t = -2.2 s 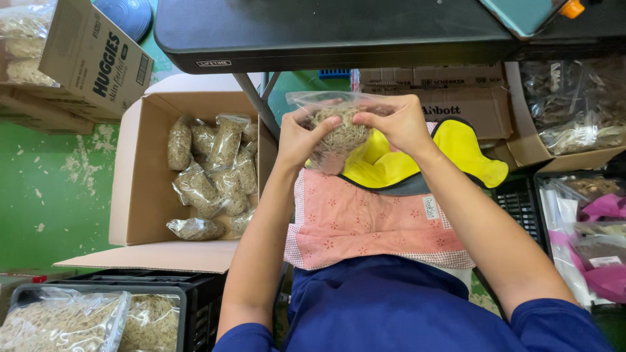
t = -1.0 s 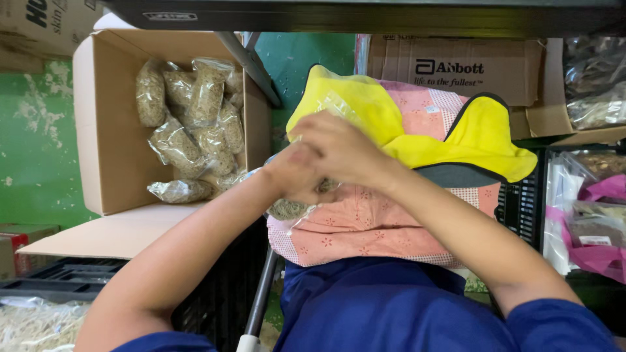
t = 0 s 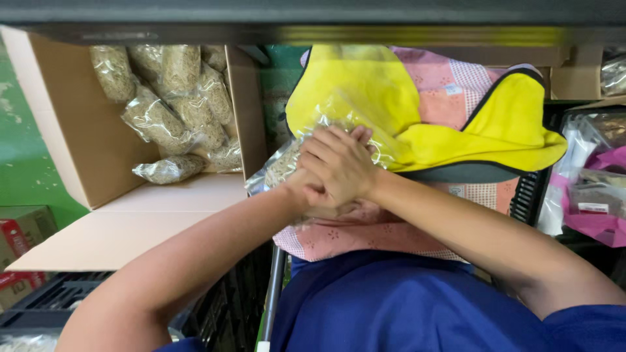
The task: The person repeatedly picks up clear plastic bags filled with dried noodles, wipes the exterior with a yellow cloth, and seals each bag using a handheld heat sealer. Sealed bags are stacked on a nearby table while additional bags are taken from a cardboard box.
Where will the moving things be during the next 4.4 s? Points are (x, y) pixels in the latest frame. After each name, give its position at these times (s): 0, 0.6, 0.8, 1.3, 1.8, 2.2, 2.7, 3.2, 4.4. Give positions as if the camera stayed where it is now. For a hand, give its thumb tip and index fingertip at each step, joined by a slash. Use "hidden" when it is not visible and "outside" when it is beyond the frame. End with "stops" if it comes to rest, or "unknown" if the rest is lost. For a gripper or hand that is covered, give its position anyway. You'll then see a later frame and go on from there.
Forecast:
clear bag of dried noodles: (308, 171) (312, 176) (314, 179) (318, 177) (317, 178) (320, 180) (322, 185) (340, 184) outside
left hand: (354, 203)/(367, 148) (356, 218)/(371, 158) (355, 221)/(372, 160) (356, 217)/(372, 156) (356, 216)/(371, 155) (357, 217)/(374, 155) (362, 221)/(377, 161) (319, 140)/(298, 129) outside
right hand: (308, 193)/(307, 165) (387, 161)/(384, 150) (392, 161)/(389, 153) (385, 149)/(381, 143) (367, 129)/(368, 131) (342, 123)/(347, 116) (326, 110)/(333, 103) (396, 151)/(390, 151) unknown

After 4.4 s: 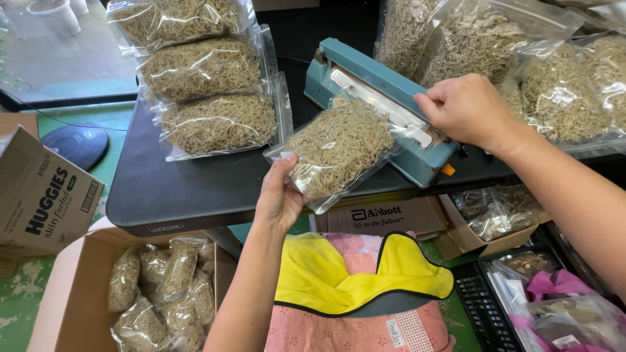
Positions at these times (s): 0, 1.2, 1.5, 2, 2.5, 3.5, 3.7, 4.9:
clear bag of dried noodles: (337, 147) (335, 154) (332, 154) (329, 153) (328, 154) outside outside (388, 22)
left hand: (290, 157)/(298, 148) (287, 163)/(298, 154) (285, 163)/(294, 153) (282, 165)/(293, 156) (280, 167)/(290, 157) outside outside (377, 43)/(348, 15)
right hand: (417, 99)/(427, 105) (419, 108)/(430, 119) (417, 104)/(427, 117) (415, 106)/(423, 120) (420, 106)/(429, 122) unknown

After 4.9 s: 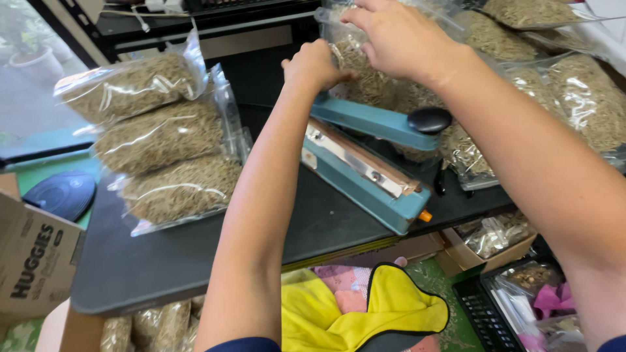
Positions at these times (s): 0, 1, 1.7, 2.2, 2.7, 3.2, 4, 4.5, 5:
clear bag of dried noodles: (132, 88) (143, 89) outside outside outside outside outside outside outside
yellow and grey cloth: (362, 318) (362, 318) (362, 318) (362, 318) (362, 318) (362, 318) (301, 332) (310, 335) (311, 336)
left hand: (355, 81)/(324, 56) (231, 201)/(199, 169) (210, 321)/(211, 300) (247, 331)/(248, 330) (234, 291)/(227, 298) (293, 291)/(287, 296) (256, 283)/(253, 287) (262, 326)/(262, 306) (260, 325)/(255, 310)
right hand: (364, 50)/(344, 17) (210, 81)/(211, 86) (287, 287)/(288, 292) outside/(262, 347) outside (449, 281)/(470, 295) outside/(266, 343) (259, 337)/(268, 317) (281, 340)/(280, 311)

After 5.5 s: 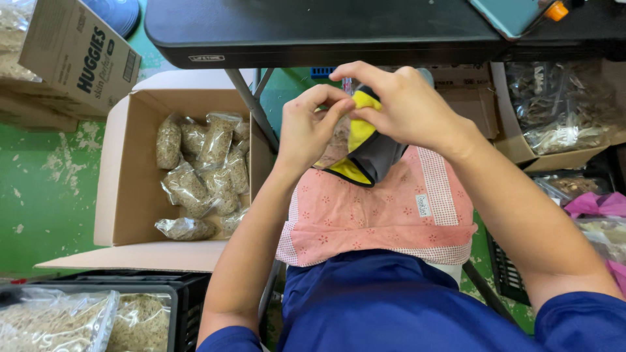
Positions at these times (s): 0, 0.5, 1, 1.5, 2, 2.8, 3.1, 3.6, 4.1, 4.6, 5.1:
clear bag of dried noodles: (335, 135) (340, 127) (341, 137) (332, 132) (362, 108) (326, 148) (321, 135) (331, 135) (335, 127) (313, 177) (311, 184)
yellow and grey cloth: (370, 145) (373, 145) (380, 142) (365, 160) (346, 161) (365, 151) (370, 147) (372, 153) (410, 141) (394, 145) (394, 145)
left hand: (346, 105)/(346, 102) (330, 96)/(327, 79) (360, 101)/(362, 98) (335, 65)/(337, 66) (373, 76)/(375, 73) (338, 121)/(337, 112) (310, 112)/(310, 108) (295, 111)/(295, 110) (304, 106)/(305, 103) (371, 199)/(378, 184) (343, 201)/(351, 160)
right hand: (350, 113)/(336, 74) (373, 124)/(369, 85) (363, 104)/(361, 55) (350, 153)/(348, 133) (339, 149)/(329, 133) (342, 114)/(323, 82) (351, 120)/(342, 89) (384, 133)/(364, 103) (445, 121)/(440, 68) (360, 156)/(352, 148) (352, 154)/(345, 142)

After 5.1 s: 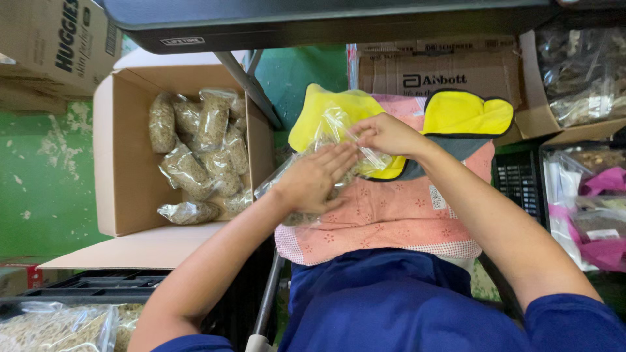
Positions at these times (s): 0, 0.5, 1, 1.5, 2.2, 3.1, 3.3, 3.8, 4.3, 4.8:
clear bag of dried noodles: (311, 176) (314, 168) (309, 161) (307, 170) (314, 166) (315, 168) (315, 168) (313, 170) (308, 173) (413, 68)
left hand: (346, 197)/(355, 150) (335, 204)/(351, 155) (337, 196)/(347, 146) (339, 193)/(343, 153) (343, 189)/(345, 143) (345, 188)/(344, 142) (344, 187)/(345, 141) (343, 189)/(344, 141) (343, 187)/(338, 142) (304, 114)/(349, 81)
right hand: (356, 139)/(349, 125) (282, 178)/(291, 162) (296, 178)/(297, 158) (329, 146)/(332, 124) (365, 156)/(362, 152) (351, 138)/(351, 139) (347, 136)/(348, 137) (320, 124)/(326, 120) (324, 128)/(330, 118) outside

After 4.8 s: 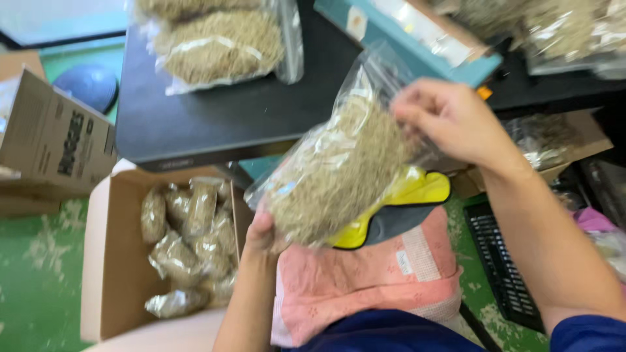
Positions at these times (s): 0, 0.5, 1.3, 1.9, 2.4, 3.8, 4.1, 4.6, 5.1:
clear bag of dried noodles: (337, 166) (359, 86) (358, 85) (356, 86) (353, 90) (389, 107) (576, 116) outside outside
teal heat sealer: (411, 34) (408, 20) (402, 18) (402, 19) (399, 13) (443, 2) stops
left hand: (258, 210)/(295, 174) (286, 102)/(318, 88) (286, 100)/(317, 87) (284, 100)/(314, 88) (279, 103)/(310, 90) (337, 167)/(333, 125) (481, 168)/(450, 111) (511, 149)/(494, 104) (481, 157)/(471, 116)
right hand: (398, 111)/(400, 114) outside (443, 25)/outside (443, 25)/outside (443, 35)/(454, 32) (549, 65)/(583, 8) (543, 161)/(562, 123) (483, 31)/outside outside

